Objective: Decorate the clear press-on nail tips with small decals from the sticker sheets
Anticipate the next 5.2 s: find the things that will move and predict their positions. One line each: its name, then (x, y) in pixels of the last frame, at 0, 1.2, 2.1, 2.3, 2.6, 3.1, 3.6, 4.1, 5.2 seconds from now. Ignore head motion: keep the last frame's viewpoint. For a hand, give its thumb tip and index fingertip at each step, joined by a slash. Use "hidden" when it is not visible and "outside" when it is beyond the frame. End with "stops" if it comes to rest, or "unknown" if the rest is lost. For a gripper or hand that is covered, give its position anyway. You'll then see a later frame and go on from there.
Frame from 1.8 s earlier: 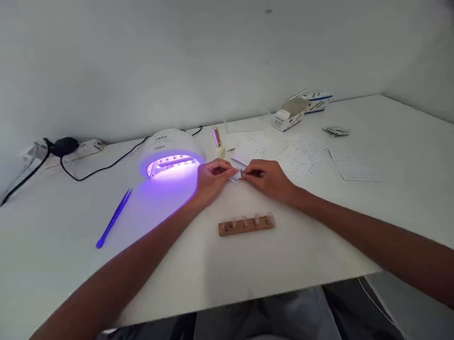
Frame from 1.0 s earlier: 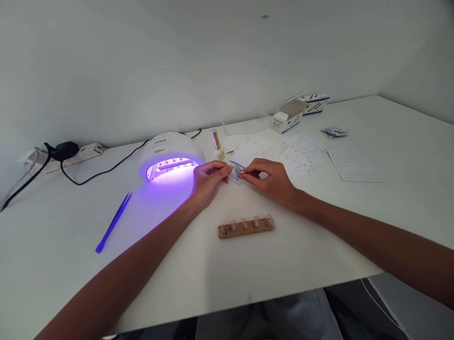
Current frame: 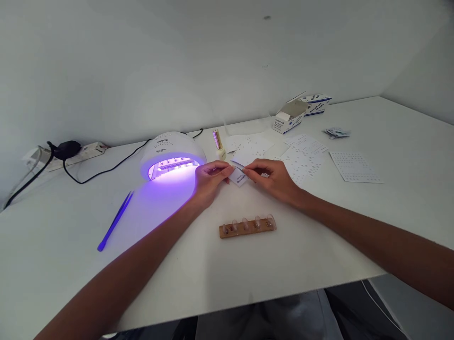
alcohol pad packet: (238, 176) (238, 178) (237, 178) (238, 179) (239, 179) (238, 173) (240, 174) (240, 175) (330, 76)
right hand: (245, 170)/(242, 174) (247, 178)/(243, 179) (246, 173)/(244, 173) (247, 174)/(244, 173) (248, 172)/(244, 172) (254, 161)/(253, 161) (256, 157)/(254, 158) (252, 164)/(252, 164) (326, 99)/(328, 101)

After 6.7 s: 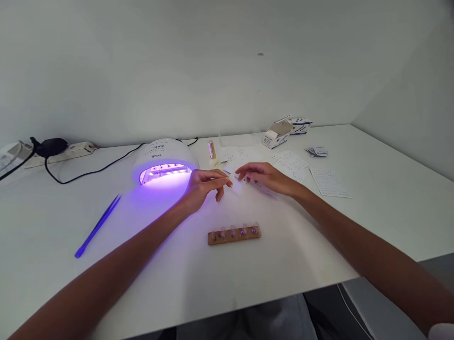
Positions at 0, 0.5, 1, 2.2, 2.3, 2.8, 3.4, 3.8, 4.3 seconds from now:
small white wipe: (235, 185) (237, 187) (238, 187) (233, 189) (232, 189) (232, 189) (225, 179) (230, 185) (238, 185)
clear pink nail tip on a metal stand: (255, 229) (255, 229) (255, 229) (255, 229) (257, 230) (256, 228) (235, 181) (237, 186) (239, 189)
left hand: (228, 180)/(230, 186) (235, 186)/(236, 190) (238, 191)/(238, 194) (233, 185)/(230, 187) (233, 185)/(230, 187) (233, 186)/(230, 187) (224, 176)/(224, 179) (229, 183)/(231, 183) (233, 190)/(241, 187)
right hand: (249, 173)/(238, 173) (250, 184)/(238, 180) (243, 190)/(236, 184) (264, 233)/(260, 226) (259, 237)/(257, 231) (253, 231)/(254, 230) (233, 183)/(235, 182) (235, 188)/(236, 187) (235, 191)/(236, 191)

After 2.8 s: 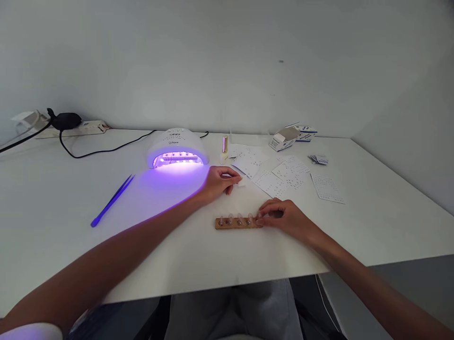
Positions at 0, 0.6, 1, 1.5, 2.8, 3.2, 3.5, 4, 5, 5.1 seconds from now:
small white wipe: (241, 181) (236, 171) (241, 177) (248, 178) (249, 177) (248, 177) (247, 175) (234, 170) stops
clear pink nail tip on a metal stand: (259, 219) (242, 175) (244, 180) (246, 183) (246, 181) (245, 182) (245, 181) (244, 178) (258, 212) (259, 216)
left hand: (242, 178)/(239, 180) (236, 168)/(234, 171) (240, 175)/(242, 175) (243, 181)/(251, 180) (244, 181)/(251, 178) (242, 182)/(251, 180) (241, 181)/(250, 178) (232, 166)/(233, 170) stops
right hand: (258, 220)/(257, 220) (242, 176)/(243, 175) (244, 181)/(244, 181) (243, 184)/(245, 183) (244, 183)/(245, 185) (245, 183)/(247, 184) (247, 179)/(247, 180) (245, 180)/(245, 179) (261, 216)/(258, 214) (262, 220)/(260, 218)

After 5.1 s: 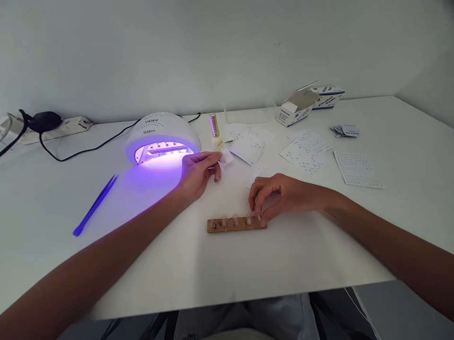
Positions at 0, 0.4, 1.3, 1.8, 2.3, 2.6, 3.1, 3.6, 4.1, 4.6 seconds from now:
small white wipe: (226, 158) (227, 159) (227, 160) (227, 160) (227, 160) (226, 161) (232, 164) (233, 164) (239, 168) (250, 179)
clear pink nail tip on a metal stand: (260, 218) (262, 223) (260, 232) stops
clear pink nail tip on a metal stand: (248, 220) (248, 220) (248, 220) (248, 220) (246, 228) (245, 218) (250, 179) (255, 168) (244, 181) (247, 185)
left hand: (222, 155)/(225, 158) (223, 155)/(224, 159) (224, 156)/(224, 161) (224, 156)/(224, 160) (225, 156)/(225, 160) (225, 156)/(225, 160) (230, 160)/(231, 166) (231, 163)/(235, 166) (236, 171)/(243, 168) (242, 184)/(254, 181)
right hand: (263, 224)/(261, 221) (263, 226)/(259, 225) (267, 221)/(253, 219) (252, 230)/(243, 226) (249, 230)/(244, 228) (249, 222)/(245, 218) (254, 185)/(251, 177) (256, 172)/(255, 168) (249, 184)/(246, 180) (249, 190)/(248, 188)

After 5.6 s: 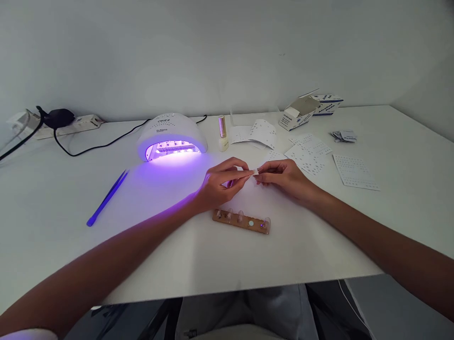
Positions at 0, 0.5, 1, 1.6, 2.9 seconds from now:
small white wipe: (255, 172) (237, 161) (245, 165) (257, 177) (239, 162)
left hand: (246, 177)/(260, 174) (236, 158)/(237, 163) (243, 166)/(247, 166) (249, 181)/(261, 176) (237, 160)/(241, 165)

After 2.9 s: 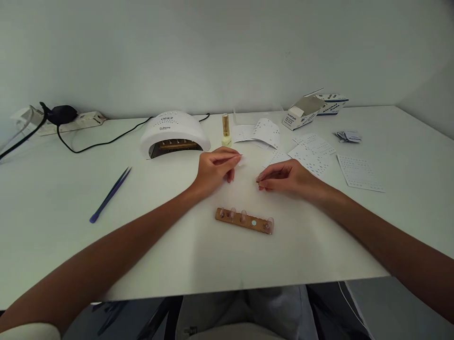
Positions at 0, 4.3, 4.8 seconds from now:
clear pink nail tip on a metal stand: (259, 182) (257, 223) (257, 223)
wooden holder with green nail tips: (176, 146) (162, 170) (148, 174)
right hand: (262, 184)/(259, 182) (175, 168)/(176, 161) (167, 171)/(166, 170)

